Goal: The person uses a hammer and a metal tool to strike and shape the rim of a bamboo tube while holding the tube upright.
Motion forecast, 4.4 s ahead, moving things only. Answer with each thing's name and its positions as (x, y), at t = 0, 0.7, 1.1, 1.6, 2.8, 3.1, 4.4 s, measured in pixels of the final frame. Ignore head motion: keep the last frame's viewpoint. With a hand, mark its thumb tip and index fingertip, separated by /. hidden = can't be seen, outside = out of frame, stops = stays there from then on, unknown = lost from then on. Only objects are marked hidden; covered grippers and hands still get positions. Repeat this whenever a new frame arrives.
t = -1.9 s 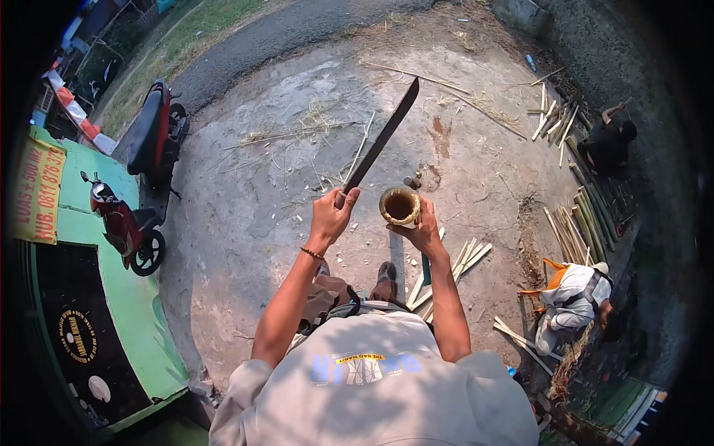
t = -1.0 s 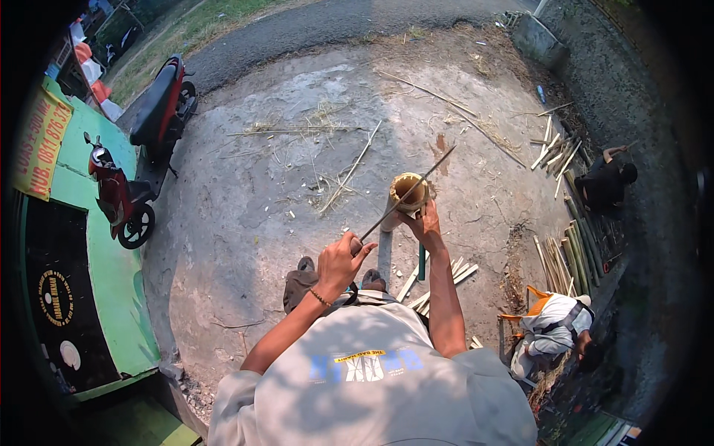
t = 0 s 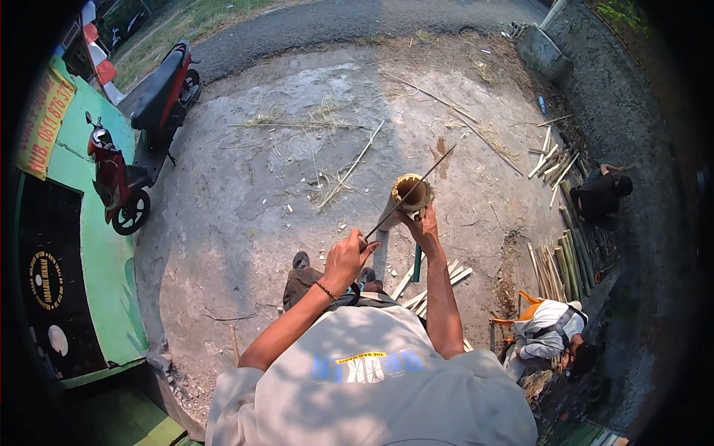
machete with wooden handle: (406, 196) (414, 204) (414, 196) (417, 189) (418, 209) (427, 215) (417, 206)
bamboo tube: (408, 198) (413, 206) (414, 200) (417, 195) (411, 206) (420, 208) (416, 201)
hammer with teal grip: (418, 256) (427, 288) (443, 295) (441, 259) (562, 186) (479, 228) (600, 227)
left hand: (377, 242)/(359, 238) (373, 245)/(362, 240) (373, 238)/(361, 233) (376, 227)/(364, 223) (369, 246)/(366, 237) (374, 247)/(372, 240) (370, 240)/(366, 232)
right hand: (396, 211)/(413, 189) (426, 261)/(423, 268) (446, 273)/(442, 274) (429, 260)/(432, 252) (529, 211)/(517, 215) (471, 241)/(475, 244) (594, 229)/(567, 218)

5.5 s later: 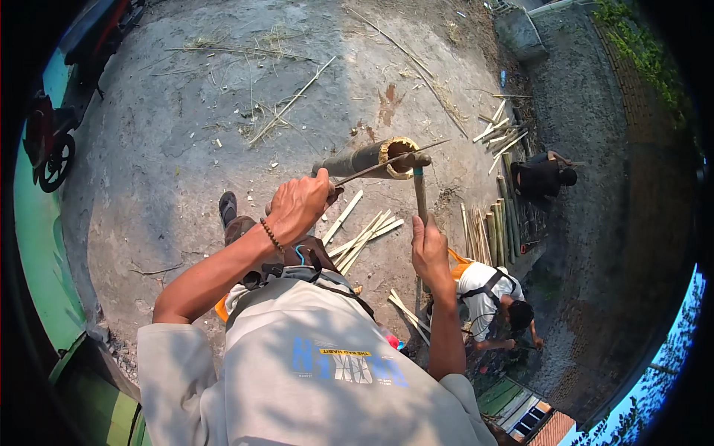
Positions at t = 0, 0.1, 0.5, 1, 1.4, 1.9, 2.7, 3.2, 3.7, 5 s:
machete with wooden handle: (374, 168) (372, 167) (359, 178) (363, 192) (368, 199) (364, 212) (356, 190) (342, 159) (350, 143) (356, 151)
bamboo tube: (378, 162) (375, 160) (376, 165) (380, 178) (380, 183) (387, 202) (378, 188) (377, 163) (374, 150) (380, 162)
hammer with teal grip: (422, 212) (419, 210) (424, 205) (455, 218) (423, 229) (429, 231) (428, 248) (408, 210) (561, 212) (397, 200)
left hand: (319, 198)/(314, 187) (319, 191)/(313, 184) (319, 193)/(313, 190) (322, 197)/(317, 193) (323, 198)/(316, 195) (325, 199)/(316, 196) (305, 191)/(291, 188) (309, 169)/(285, 159) (303, 151)/(281, 141) (320, 139)/(303, 135)
right hand: (416, 217)/(420, 223) (422, 219)/(422, 227) (420, 215)/(421, 221) (447, 228)/(435, 236) (419, 231)/(416, 239) (425, 220)/(425, 228) (427, 243)/(415, 246) (401, 210)/(395, 211) (540, 221)/(533, 204) (394, 205)/(392, 213)

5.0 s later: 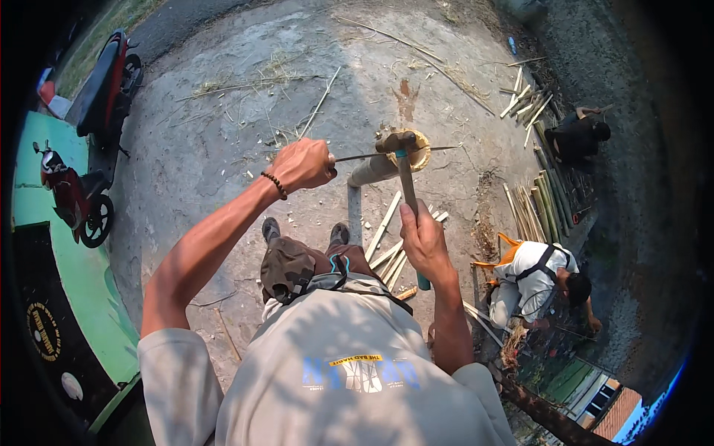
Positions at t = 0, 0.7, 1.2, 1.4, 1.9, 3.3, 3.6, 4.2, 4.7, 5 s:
machete with wooden handle: (363, 156) (363, 164) (365, 164) (366, 164) (360, 168) (351, 163) (350, 168) (345, 154) (347, 160) (362, 167)
bamboo tube: (389, 162) (390, 166) (390, 164) (390, 161) (387, 163) (378, 157) (382, 163) (375, 149) (377, 153) (377, 140)
hammer with teal grip: (409, 197) (403, 202) (413, 198) (504, 201) (405, 205) (565, 200) (465, 186) (533, 184) (426, 208) (418, 212)
left hand: (324, 153)/(307, 153) (335, 168)/(319, 170) (328, 161)/(315, 162) (332, 175)/(319, 175) (329, 182)/(317, 181) (310, 181)/(301, 181) (310, 177)/(295, 178) (305, 167)/(292, 167) (311, 176)/(297, 176) (363, 201)/(349, 209)
right hand: (406, 204)/(408, 212) (397, 210)/(406, 217) (402, 196)/(405, 202) (465, 211)/(448, 213) (398, 214)/(401, 220) (540, 199)/(517, 199) (454, 192)/(442, 208) (504, 178)/(484, 190) (422, 203)/(418, 212) (414, 209)/(405, 218)

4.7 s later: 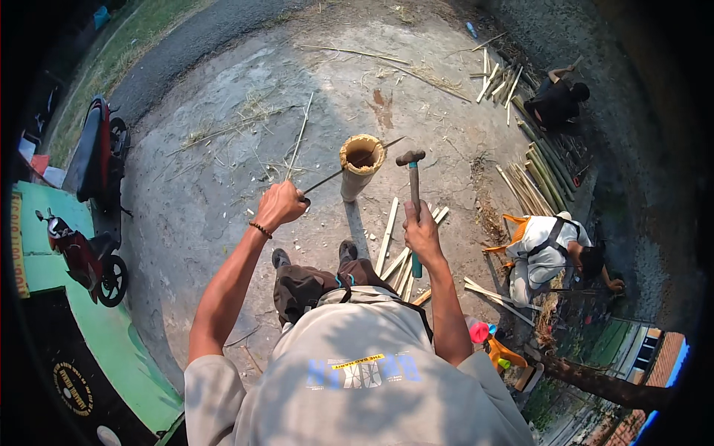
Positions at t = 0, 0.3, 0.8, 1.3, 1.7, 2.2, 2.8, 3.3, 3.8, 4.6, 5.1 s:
machete with wooden handle: (332, 176) (347, 180) (362, 185) (370, 164) (394, 129) (382, 125) (377, 124) (368, 116) (364, 118) (356, 121) (380, 120)
bamboo tube: (359, 164) (355, 152) (342, 161) (338, 159) (340, 144) (348, 137) (349, 134) (339, 128) (337, 128) (330, 130) (340, 130)
hammer with teal grip: (415, 206) (407, 210) (407, 204) (420, 152) (390, 165) (421, 154) (396, 150) (417, 119) (453, 75) (468, 84) (382, 157)
left hand: (302, 197)/(290, 199) (354, 210)/(342, 221) (389, 229)/(386, 217) (330, 182)/(345, 128) (347, 156)/(334, 110) (360, 149)/(338, 106) (361, 145)/(339, 106) (355, 136)/(326, 102) (352, 137)/(325, 104) (344, 139)/(317, 105) (355, 127)/(330, 93)
right hand: (410, 202)/(409, 212) (401, 208)/(397, 219) (384, 218)/(396, 209) (410, 164)/(422, 161) (387, 168)/(392, 172) (406, 162)/(411, 165) (389, 152)/(393, 162) (406, 128)/(404, 142) (433, 83)/(416, 107) (450, 80)/(434, 120) (374, 157)/(383, 167)

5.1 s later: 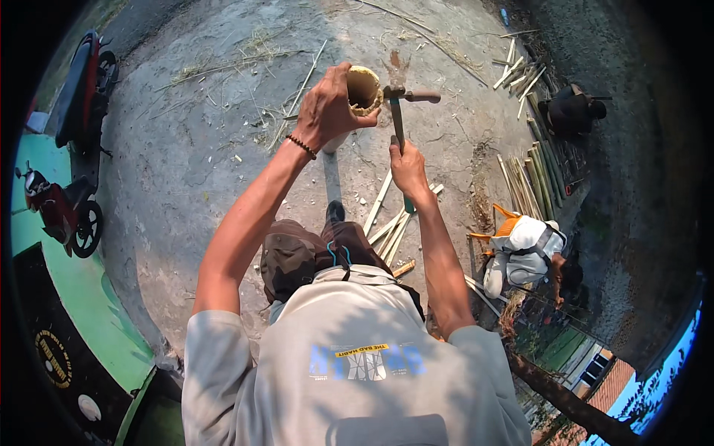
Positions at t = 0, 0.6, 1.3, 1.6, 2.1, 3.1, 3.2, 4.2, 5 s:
machete with wooden handle: (406, 96) (360, 94) (331, 86) (345, 97) (324, 127) (325, 156) (319, 160) (338, 145) (361, 177)
bamboo tube: (357, 98) (325, 100) (300, 89) (312, 96) (316, 103) (337, 129) (332, 135) (363, 129) (385, 172)
hammer with teal grip: (399, 136) (520, 93) (455, 74) (377, 122) (397, 118) (383, 129) (386, 136) (501, 123) (478, 181)
left hand: (375, 98)/(351, 53) (341, 106)/(314, 64) (310, 87)/(281, 47) (317, 92)/(297, 47) (267, 97)/(315, 52) (324, 184)/(315, 183) (312, 181)/(302, 185) (313, 165)/(304, 168) (329, 185)/(318, 186)
right hand: (392, 136)/(398, 146) (501, 90)/(473, 114) (455, 62)/(440, 91) (368, 99)/(368, 120) (377, 118)/(386, 126) (353, 128)/(370, 129) (368, 135)/(373, 141) (469, 130)/(473, 133) (470, 190)/(468, 196)

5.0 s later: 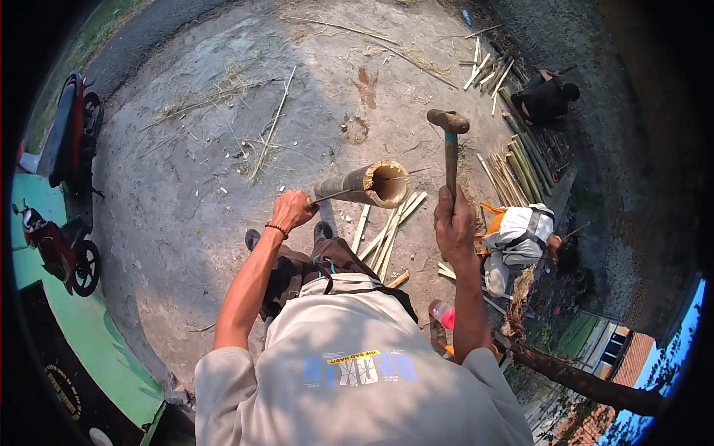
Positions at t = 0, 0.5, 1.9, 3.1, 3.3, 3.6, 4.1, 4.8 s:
machete with wooden handle: (344, 192) (346, 179) (326, 174) (311, 172) (312, 168) (303, 169) (309, 172) (305, 175)
bamboo tube: (367, 185) (366, 172) (349, 162) (333, 159) (334, 154) (321, 156) (330, 159) (324, 161)
hammer with teal grip: (451, 178) (459, 184) (397, 176) (402, 181) (387, 183) (418, 179) (434, 176) (400, 163)
left hand: (314, 201)/(303, 203) (309, 195)/(298, 198) (294, 192)/(284, 192) (287, 190)/(273, 191) (283, 195)/(271, 195) (279, 190)/(267, 190) (284, 193)/(271, 194) (279, 195)/(267, 193)
right hand: (443, 188)/(443, 195) (445, 195)/(447, 200) (398, 187)/(403, 194) (397, 191)/(403, 192) (390, 196)/(393, 200) (401, 183)/(407, 181) (418, 181)/(419, 177) (396, 181)/(393, 187)

